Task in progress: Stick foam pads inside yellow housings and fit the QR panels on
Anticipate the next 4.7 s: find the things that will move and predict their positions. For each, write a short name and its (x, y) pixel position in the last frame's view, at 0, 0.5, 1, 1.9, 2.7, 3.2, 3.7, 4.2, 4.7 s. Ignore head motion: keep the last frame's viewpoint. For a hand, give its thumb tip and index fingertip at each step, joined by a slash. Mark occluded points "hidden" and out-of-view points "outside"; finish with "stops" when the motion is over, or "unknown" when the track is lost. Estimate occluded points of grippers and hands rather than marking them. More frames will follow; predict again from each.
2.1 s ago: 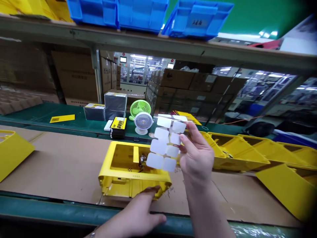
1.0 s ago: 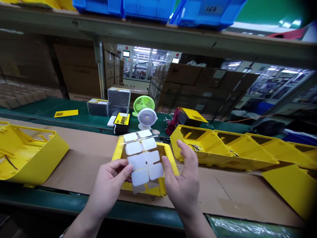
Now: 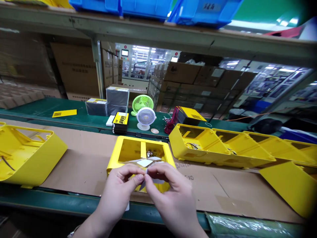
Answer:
sheet of white foam pads: (144, 173) (150, 171) (147, 176) (150, 173) (146, 178) (142, 156) (113, 159) (96, 160) (96, 160)
single white foam pad: hidden hidden hidden hidden (156, 191) (208, 183) (191, 183) (143, 163) (137, 162)
left hand: (145, 174)/(146, 174) (149, 176)/(149, 175) (152, 179)/(150, 177) (149, 176)/(151, 175) (136, 160)/(140, 157) (140, 130)/(141, 123) unknown
right hand: (147, 176)/(148, 175) (153, 176)/(153, 171) (150, 179)/(146, 174) (151, 182)/(148, 175) (173, 198)/(165, 196) (220, 183)/(222, 185) (195, 188)/(200, 187) (145, 167)/(142, 165) (140, 166)/(137, 161)

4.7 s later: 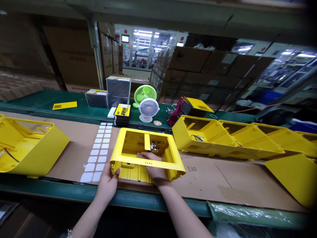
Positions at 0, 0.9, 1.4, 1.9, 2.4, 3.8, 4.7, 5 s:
right hand: (144, 158)/(141, 154) (142, 157)/(139, 156) (141, 157)/(138, 157) (142, 157)/(139, 156) (143, 157)/(139, 156) (141, 155)/(139, 159) (130, 179)/(136, 158) (130, 175)/(138, 158)

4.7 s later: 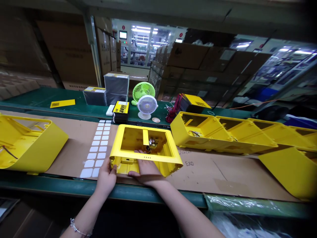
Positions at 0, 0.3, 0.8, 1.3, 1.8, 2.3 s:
yellow plastic housing: (146, 151) (146, 151) (146, 151) (148, 152) (152, 156) (155, 159)
left hand: (118, 163)/(116, 158) (117, 163)/(116, 157) (119, 164)/(118, 158) (119, 164)/(118, 157) (121, 164)/(120, 153) (125, 157)/(125, 158)
right hand: (129, 173)/(135, 154) (129, 170)/(137, 154) (130, 170)/(136, 151) (136, 170)/(140, 160) (174, 166)/(178, 157) (190, 130)/(188, 130)

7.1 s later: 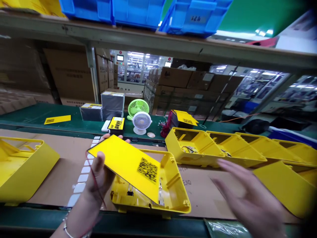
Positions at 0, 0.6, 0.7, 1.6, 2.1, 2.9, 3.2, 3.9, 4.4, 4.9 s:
yellow plastic housing: (154, 184) (154, 184) (154, 184) (151, 185) (151, 182) (149, 184) (150, 184) (144, 164) stops
yellow QR panel with wire: (128, 165) (142, 144) (142, 146) (137, 149) (135, 156) (140, 162) (141, 161) (145, 151) stops
left hand: (99, 152)/(110, 138) (127, 144)/(129, 140) (126, 144)/(128, 140) (127, 148)/(131, 147) (126, 150)/(131, 145) (127, 150)/(127, 153) (128, 152)/(127, 151) (114, 159)/(122, 157) (137, 154)/(131, 139) (127, 128)/(125, 127)
right hand: (202, 183)/(204, 167) (156, 145)/(154, 141) (155, 146)/(154, 144) (155, 149)/(154, 141) (147, 154)/(137, 145) (129, 157)/(130, 159) (135, 169)/(132, 170) (169, 162)/(166, 162) (156, 163)/(157, 141) (156, 143)/(154, 145)

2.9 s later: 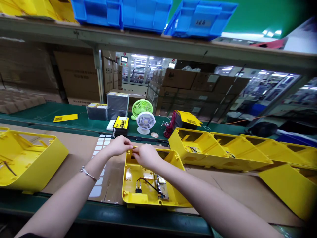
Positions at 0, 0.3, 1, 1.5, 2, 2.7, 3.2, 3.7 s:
yellow plastic housing: (155, 178) (156, 178) (151, 158) (150, 163) (150, 162) stops
yellow QR panel with wire: (149, 155) (149, 155) (157, 141) (154, 147) stops
yellow and black printed label: (121, 123) (121, 123) (121, 123) (121, 123) (123, 121) (118, 112) (143, 188) (157, 195)
left hand: (133, 147)/(133, 150) (133, 149)/(132, 148) (122, 154)/(130, 152) (143, 150)/(137, 137) (133, 126)/(130, 126) (110, 118)/(106, 116) (152, 163)/(150, 147) (153, 169)/(172, 172)
right hand: (135, 154)/(136, 156) (141, 165)/(138, 166) (173, 158)/(171, 159) (161, 160)/(162, 139) (160, 141)/(158, 143) (161, 142)/(159, 144) (157, 158)/(154, 155) (166, 158)/(165, 157)

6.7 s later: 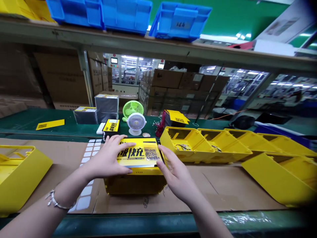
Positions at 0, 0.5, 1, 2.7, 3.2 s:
yellow plastic housing: (136, 168) (138, 169) (138, 167) (137, 172) (164, 171)
left hand: (131, 171)/(136, 146) (137, 171)/(138, 148) (122, 167)/(123, 143) (118, 175)/(111, 156) unknown
right hand: (159, 161)/(160, 146) (161, 166)/(160, 156) (162, 167)/(159, 142) (166, 171)/(166, 163) (142, 197)/(141, 181)

